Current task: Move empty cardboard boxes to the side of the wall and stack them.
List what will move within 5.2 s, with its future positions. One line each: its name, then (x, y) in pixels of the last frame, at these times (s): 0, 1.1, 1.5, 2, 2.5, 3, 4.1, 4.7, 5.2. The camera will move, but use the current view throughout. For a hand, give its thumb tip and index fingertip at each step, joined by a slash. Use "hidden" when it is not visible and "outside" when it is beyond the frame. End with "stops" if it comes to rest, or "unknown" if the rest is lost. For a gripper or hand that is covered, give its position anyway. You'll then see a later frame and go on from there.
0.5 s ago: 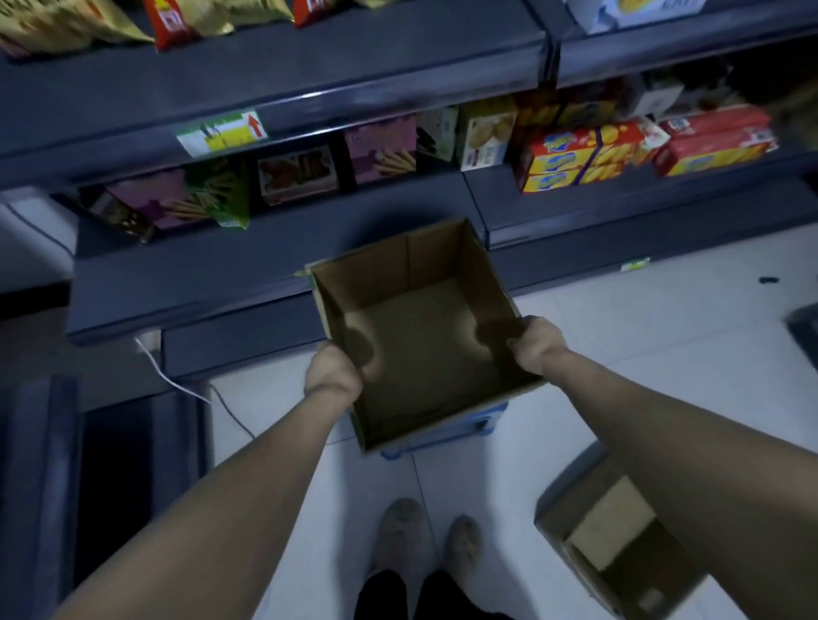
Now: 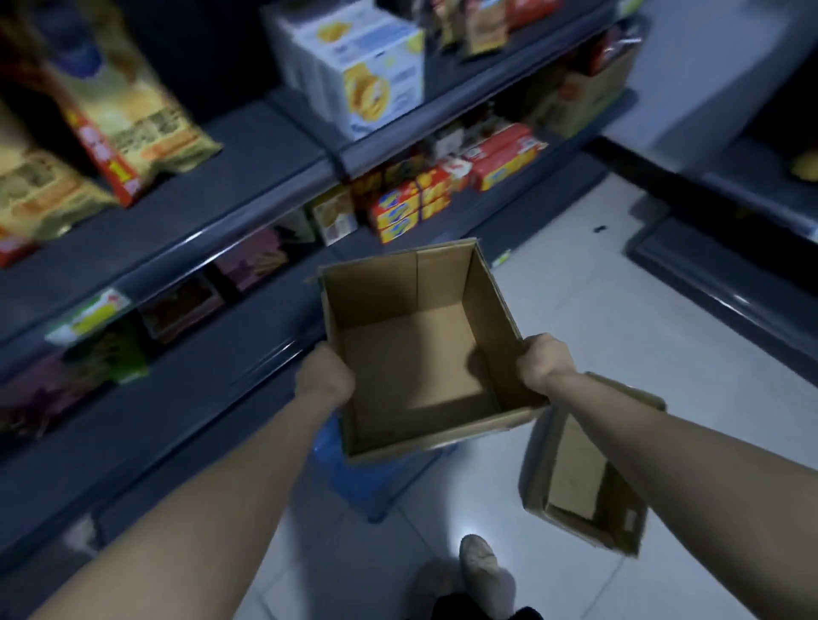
square open cardboard box: (424, 352) hidden hidden hidden hidden outside outside stops

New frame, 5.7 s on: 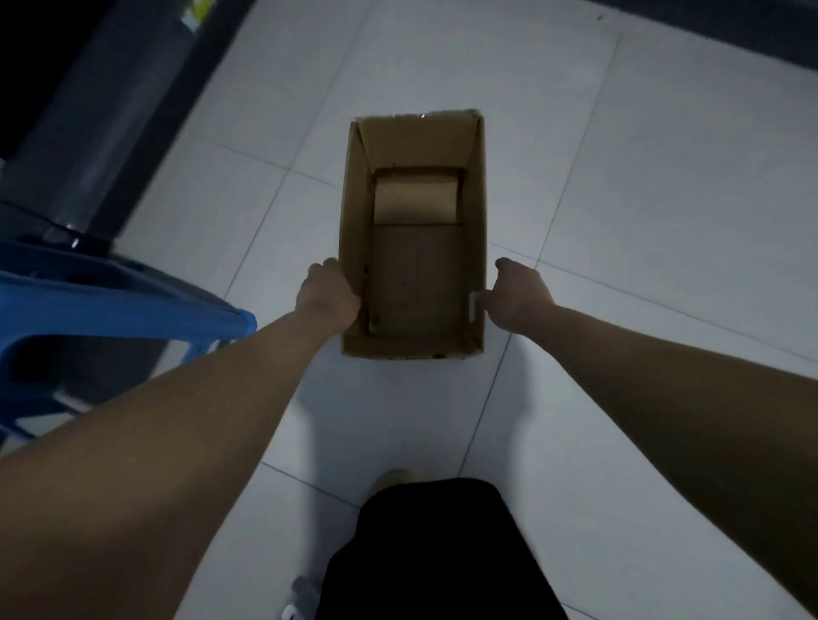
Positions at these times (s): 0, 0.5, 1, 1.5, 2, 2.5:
narrow rectangular open cardboard box: (415, 236) (439, 250) outside outside outside outside
left hand: (350, 292)/(333, 269) (365, 318)/(362, 315) (673, 377)/(655, 369) outside outside outside
right hand: (486, 288)/(497, 274) (506, 304)/(506, 315) outside outside outside outside

